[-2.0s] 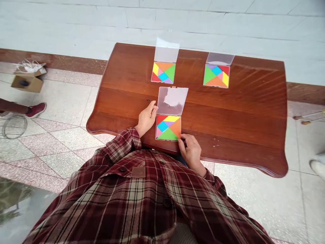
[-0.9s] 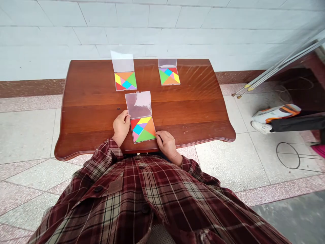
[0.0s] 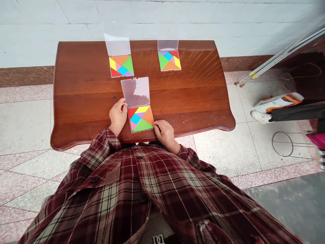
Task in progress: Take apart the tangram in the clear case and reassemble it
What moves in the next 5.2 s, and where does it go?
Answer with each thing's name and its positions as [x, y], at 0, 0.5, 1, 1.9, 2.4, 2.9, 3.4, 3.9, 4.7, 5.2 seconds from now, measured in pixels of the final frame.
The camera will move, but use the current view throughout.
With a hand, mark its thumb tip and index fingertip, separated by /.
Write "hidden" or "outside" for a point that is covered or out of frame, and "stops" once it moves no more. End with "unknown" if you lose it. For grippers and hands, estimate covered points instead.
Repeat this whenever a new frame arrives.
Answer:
clear case with assembled tangram: [139, 107] [139, 107] [139, 107] [139, 107] [141, 105] [141, 99] [143, 99] [148, 78] [142, 53] [143, 54]
left hand: [126, 106]/[128, 106] [124, 106]/[127, 104] [124, 106]/[127, 104] [125, 106]/[128, 104] [125, 108]/[127, 97] [126, 108]/[124, 96] [125, 108]/[126, 99] [125, 107]/[127, 102] stops
right hand: [155, 126]/[152, 125] [154, 125]/[151, 125] [154, 125]/[151, 124] [149, 129]/[150, 124] [150, 126]/[151, 122] [154, 118]/[156, 119] [155, 118]/[157, 119] [161, 97]/[161, 97] [153, 73]/[153, 72] [173, 71]/[169, 69]

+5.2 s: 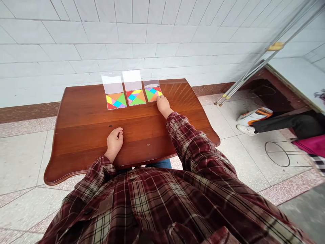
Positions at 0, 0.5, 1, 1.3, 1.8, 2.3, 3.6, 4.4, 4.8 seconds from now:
clear hinged tangram case: [153, 89] [158, 101] [150, 124] [134, 131] [129, 133] stops
blue square tangram piece: [153, 91] [158, 105] [150, 128] [135, 136] [131, 138] [131, 138] [129, 140] [150, 130] [150, 130]
small pink triangle piece: [156, 94] [156, 111] [155, 132] [140, 139] [136, 141] [136, 142] [134, 144] stops
yellow parallelogram piece: [160, 94] [166, 108] [159, 133] [145, 139] [140, 143] [140, 143] [137, 150] stops
small purple triangle piece: [149, 89] [153, 103] [145, 126] [130, 133] [125, 136] stops
red triangle piece: [158, 89] [164, 103] [156, 126] [141, 132] [137, 135] [136, 135] hidden [132, 138] [132, 138]
large orange triangle piece: [154, 98] [158, 114] [150, 139] [137, 147] [131, 149] [134, 149] [131, 152] stops
large green triangle piece: [149, 96] [154, 110] [145, 134] [130, 143] [125, 145] stops
right hand: [160, 101]/[157, 100] [163, 114]/[161, 114] [154, 141]/[153, 141] [141, 149]/[140, 149] [135, 152]/[135, 152] [141, 148]/[138, 149] [133, 141]/[134, 139] [142, 142]/[133, 139] [142, 142]/[135, 142]

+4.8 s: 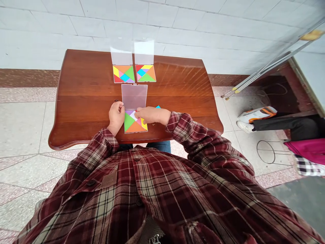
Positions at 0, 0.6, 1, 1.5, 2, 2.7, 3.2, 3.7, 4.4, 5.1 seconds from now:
small pink triangle piece: [139, 121] [138, 120] [139, 115] [156, 108] stops
yellow parallelogram piece: [144, 125] [144, 125] [144, 125] [144, 125] [145, 126] [146, 114] [163, 107] stops
small purple triangle piece: [129, 112] [129, 112] [129, 112] [129, 112] [129, 112] [129, 112] [129, 112] [129, 112] [155, 104] [157, 109]
right hand: [146, 121]/[139, 120] [142, 122]/[137, 122] [140, 116]/[139, 117] [154, 110]/[151, 107] [144, 122]/[140, 123] [149, 115]/[147, 116] [144, 113]/[142, 111] [131, 115]/[130, 112] [157, 105]/[155, 107] [139, 116]/[143, 111]

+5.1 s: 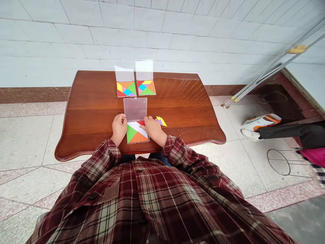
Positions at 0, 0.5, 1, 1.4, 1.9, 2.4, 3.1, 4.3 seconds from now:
red triangle piece: [142, 123] [149, 122] [159, 121] [156, 125] stops
large orange triangle piece: [138, 138] [138, 138] [138, 138] [138, 138] [135, 139] [140, 134] [157, 121] [157, 121]
large green triangle piece: [131, 133] [131, 133] [131, 133] [131, 133] [131, 133] [131, 133] [131, 133] [145, 122]
right hand: [141, 127]/[145, 122] [146, 121]/[146, 122] [161, 120]/[160, 122] [158, 120]/[157, 120] [133, 139]/[136, 130] [139, 132]/[142, 132] [160, 119]/[158, 117] [148, 122]/[149, 121]

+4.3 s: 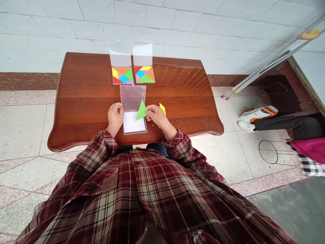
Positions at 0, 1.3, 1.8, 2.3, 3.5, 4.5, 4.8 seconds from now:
large orange triangle piece: [153, 112] [153, 112] [153, 112] [153, 112] [153, 112] [154, 108] [137, 117]
large green triangle piece: [142, 111] [137, 114] [133, 117] [131, 117] [134, 120] [119, 120] [118, 121]
left hand: [121, 109]/[122, 107] [121, 109]/[122, 107] [122, 109]/[122, 108] [122, 109]/[122, 108] [125, 111]/[125, 110] [118, 113]/[118, 115] [116, 112]/[116, 115]
right hand: [145, 112]/[146, 111] [139, 116]/[142, 112] [135, 119]/[141, 117] [133, 121]/[137, 121] [138, 122]/[137, 121] [155, 107]/[155, 108] [141, 117]/[142, 116]

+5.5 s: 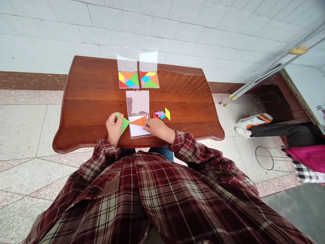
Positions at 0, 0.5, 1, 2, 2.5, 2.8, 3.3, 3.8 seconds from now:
large green triangle piece: [124, 123] [125, 124] [125, 123] [125, 122] [133, 127] [134, 129] [136, 125] [134, 124]
left hand: [122, 115]/[122, 118] [123, 116]/[123, 118] [124, 116]/[123, 119] [123, 114]/[122, 117] [131, 117]/[132, 120] [131, 119]/[131, 124] [127, 125]/[130, 124] [126, 126]/[129, 123]
right hand: [145, 128]/[145, 129] [144, 128]/[142, 120] [138, 126]/[138, 118] [148, 121]/[145, 119] [137, 125]/[140, 126] [137, 127]/[140, 127] [141, 123]/[142, 122] [138, 122]/[139, 123]

